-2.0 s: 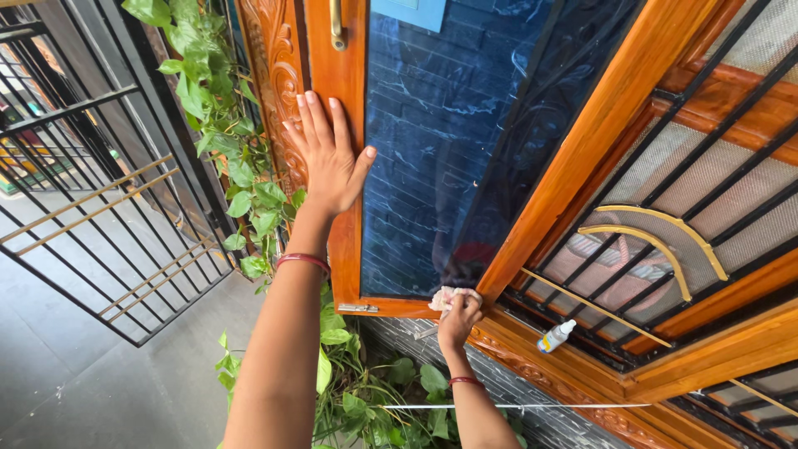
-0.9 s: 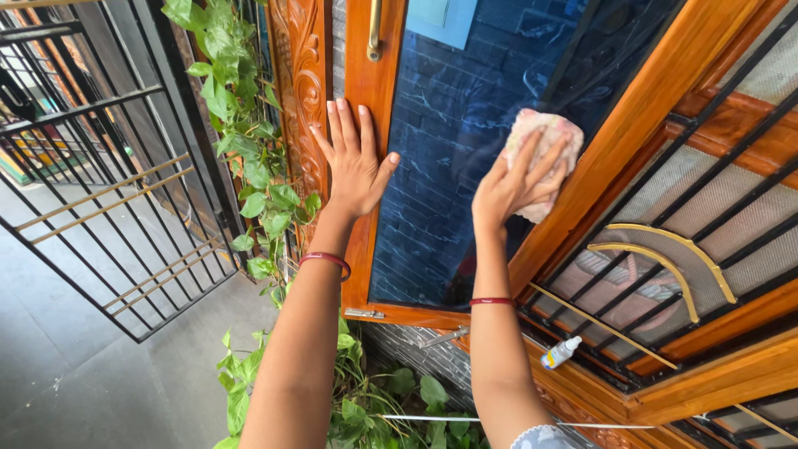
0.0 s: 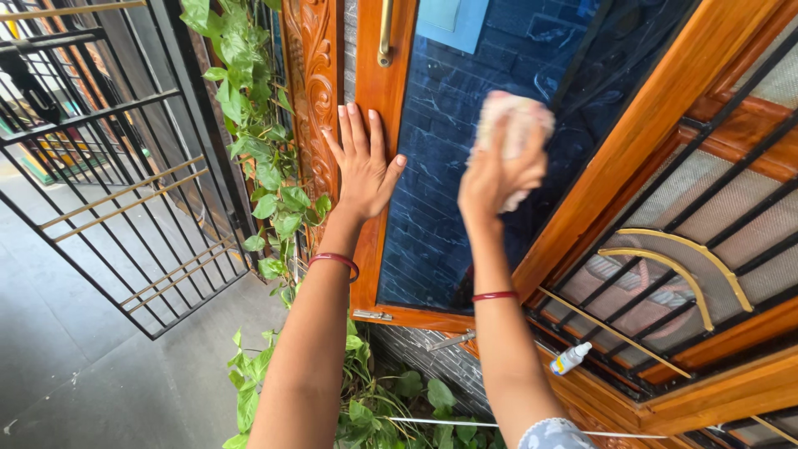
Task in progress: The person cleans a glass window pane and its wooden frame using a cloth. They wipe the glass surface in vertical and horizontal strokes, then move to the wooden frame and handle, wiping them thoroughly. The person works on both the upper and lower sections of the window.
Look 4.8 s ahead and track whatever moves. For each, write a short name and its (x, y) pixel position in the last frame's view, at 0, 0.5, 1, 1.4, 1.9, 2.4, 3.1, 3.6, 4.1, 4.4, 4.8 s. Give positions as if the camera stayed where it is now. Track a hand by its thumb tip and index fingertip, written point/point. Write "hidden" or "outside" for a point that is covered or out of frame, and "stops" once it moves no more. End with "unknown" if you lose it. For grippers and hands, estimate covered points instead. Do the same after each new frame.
pale pink floral cloth: (511, 143) (432, 245) (505, 179) (408, 256) (515, 205) (426, 267) (541, 195) (567, 195) (512, 292) (541, 273) (705, 52)
wood-framed blue glass window shutter: (489, 140) (488, 145) (487, 140) (480, 141) (476, 144) (472, 143) (480, 144) (484, 137) (495, 134) (494, 136) (490, 141)
left hand: (404, 155)/(371, 110) (400, 156)/(371, 112) (398, 155)/(367, 109) (392, 155)/(361, 110) (391, 157)/(358, 114) (387, 156)/(353, 115) (391, 197)/(356, 164) (384, 251)/(353, 237) (383, 254)/(353, 239) (382, 255)/(355, 240) (381, 257)/(353, 245)
right hand: (482, 148)/(493, 121) (426, 253)/(404, 244) (485, 187)/(485, 169) (400, 266)/(378, 258) (506, 218)/(497, 206) (418, 277)/(402, 272) (534, 206)/(527, 195) (554, 210)/(558, 190) (506, 304)/(508, 285) (530, 281)/(539, 264) (678, 74)/(684, 28)

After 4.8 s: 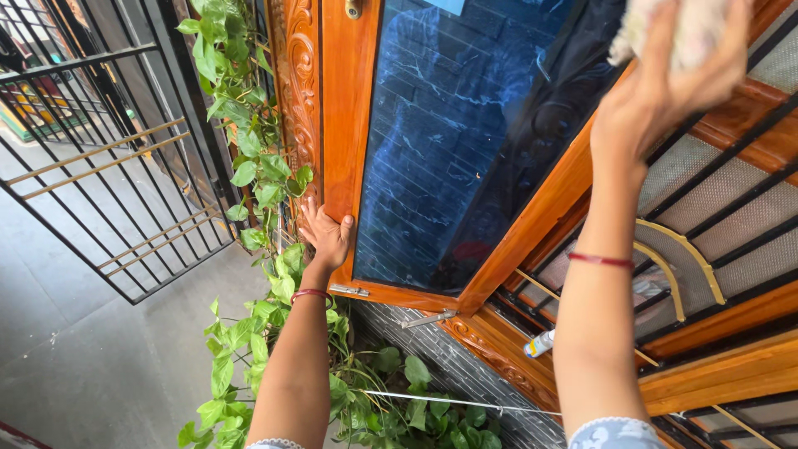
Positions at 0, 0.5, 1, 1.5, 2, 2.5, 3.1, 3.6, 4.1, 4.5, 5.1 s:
pale pink floral cloth: (673, 31) (583, 75) (489, 179) (415, 195) (391, 229) (421, 231) (455, 205) (391, 266) (493, 212) (530, 186) (476, 265)
wood-framed blue glass window shutter: (470, 110) (466, 114) (470, 116) (474, 117) (473, 118) (459, 126) (455, 122) (456, 122) (445, 123) stops
right hand: (645, 52)/(657, 3) (563, 104)/(558, 65) (471, 187)/(471, 166) (400, 203)/(388, 186) (381, 240)/(358, 224) (412, 235)/(409, 235) (428, 209)/(429, 193) (380, 280)/(365, 266) (485, 222)/(477, 217) (511, 207)/(504, 187) (466, 272)/(461, 266)

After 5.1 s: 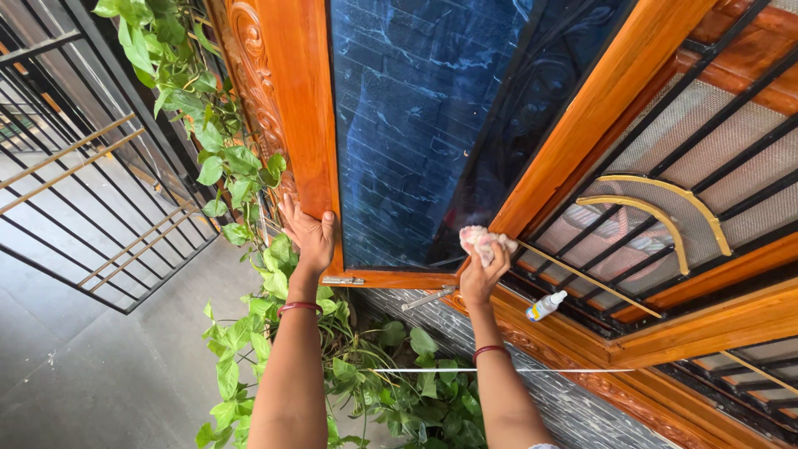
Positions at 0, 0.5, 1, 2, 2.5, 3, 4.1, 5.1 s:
pale pink floral cloth: (485, 243) (461, 276) (448, 283) (393, 297) (405, 291) (358, 316) (370, 231) (361, 306)
wood-framed blue glass window shutter: (433, 90) (440, 94) (435, 99) (445, 94) (453, 100) (453, 103) (450, 102) (436, 92)
right hand: (475, 253)/(468, 247) (454, 295)/(455, 278) (444, 288)/(455, 269) (399, 285)/(398, 282) (401, 281)/(414, 268) (349, 312)/(345, 305) (361, 248)/(354, 235) (370, 304)/(358, 296)

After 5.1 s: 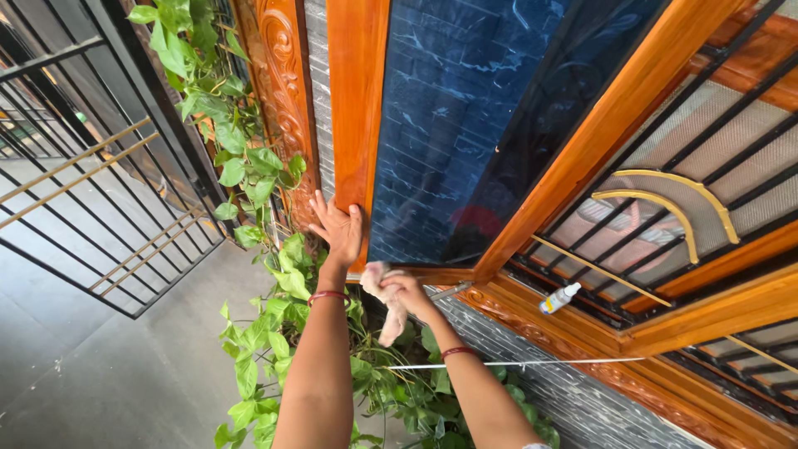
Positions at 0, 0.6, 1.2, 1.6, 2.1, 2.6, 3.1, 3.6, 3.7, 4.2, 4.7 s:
pale pink floral cloth: (385, 296) (393, 285) (548, 2) outside (361, 105) (363, 251) (460, 299) (571, 354) (591, 343) (768, 383) outside
wood-framed blue glass window shutter: (474, 90) (497, 115) (490, 116) (497, 93) (519, 89) (512, 99) (467, 112) (374, 156) (374, 156) hidden hidden
left hand: (357, 206)/(334, 192) (358, 218)/(328, 223) (325, 187)/(351, 174) (326, 184)/(358, 171) (324, 180)/(360, 166) (300, 218)/(330, 202) (381, 255)/(376, 240) (579, 341)/(585, 329) (589, 333)/(598, 325) (749, 348)/(785, 340) outside
right hand: (394, 294)/(382, 286) (407, 289)/(402, 262) outside (374, 3)/outside (368, 140)/(360, 133) (378, 270)/(368, 264) (482, 289)/(473, 282) (708, 397)/(754, 351) outside outside unknown

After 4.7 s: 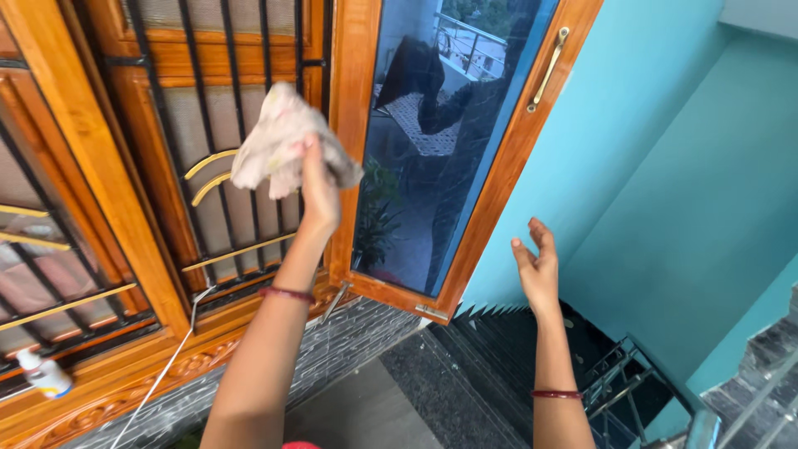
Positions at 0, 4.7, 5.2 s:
pale pink floral cloth: (287, 147) (526, 37) (506, 20)
wood-framed blue glass window shutter: (443, 125) (463, 106) (464, 106)
left hand: (310, 137)/(329, 142) (518, 77)/(570, 48) unknown
right hand: (516, 238)/(534, 219) (556, 121)/(576, 105) (559, 121)/(577, 105)

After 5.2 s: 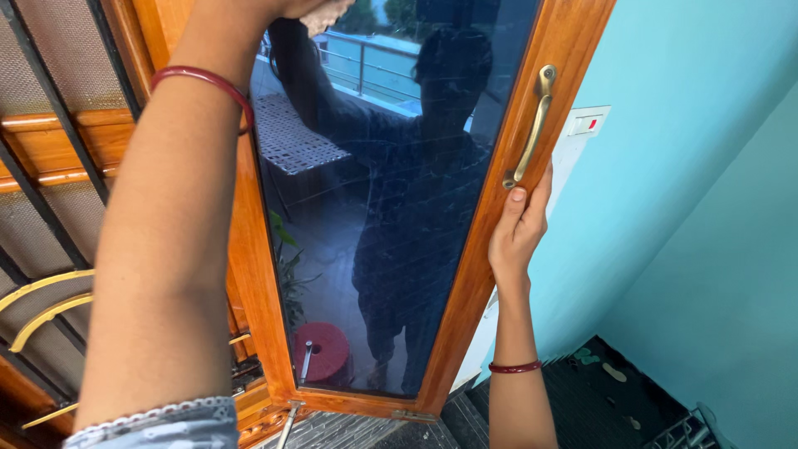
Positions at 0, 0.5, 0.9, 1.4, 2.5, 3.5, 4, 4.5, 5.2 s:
pale pink floral cloth: (408, 53) (372, 32) (457, 119) (447, 201) (342, 111) (405, 288) (434, 184) (410, 289) (318, 165)

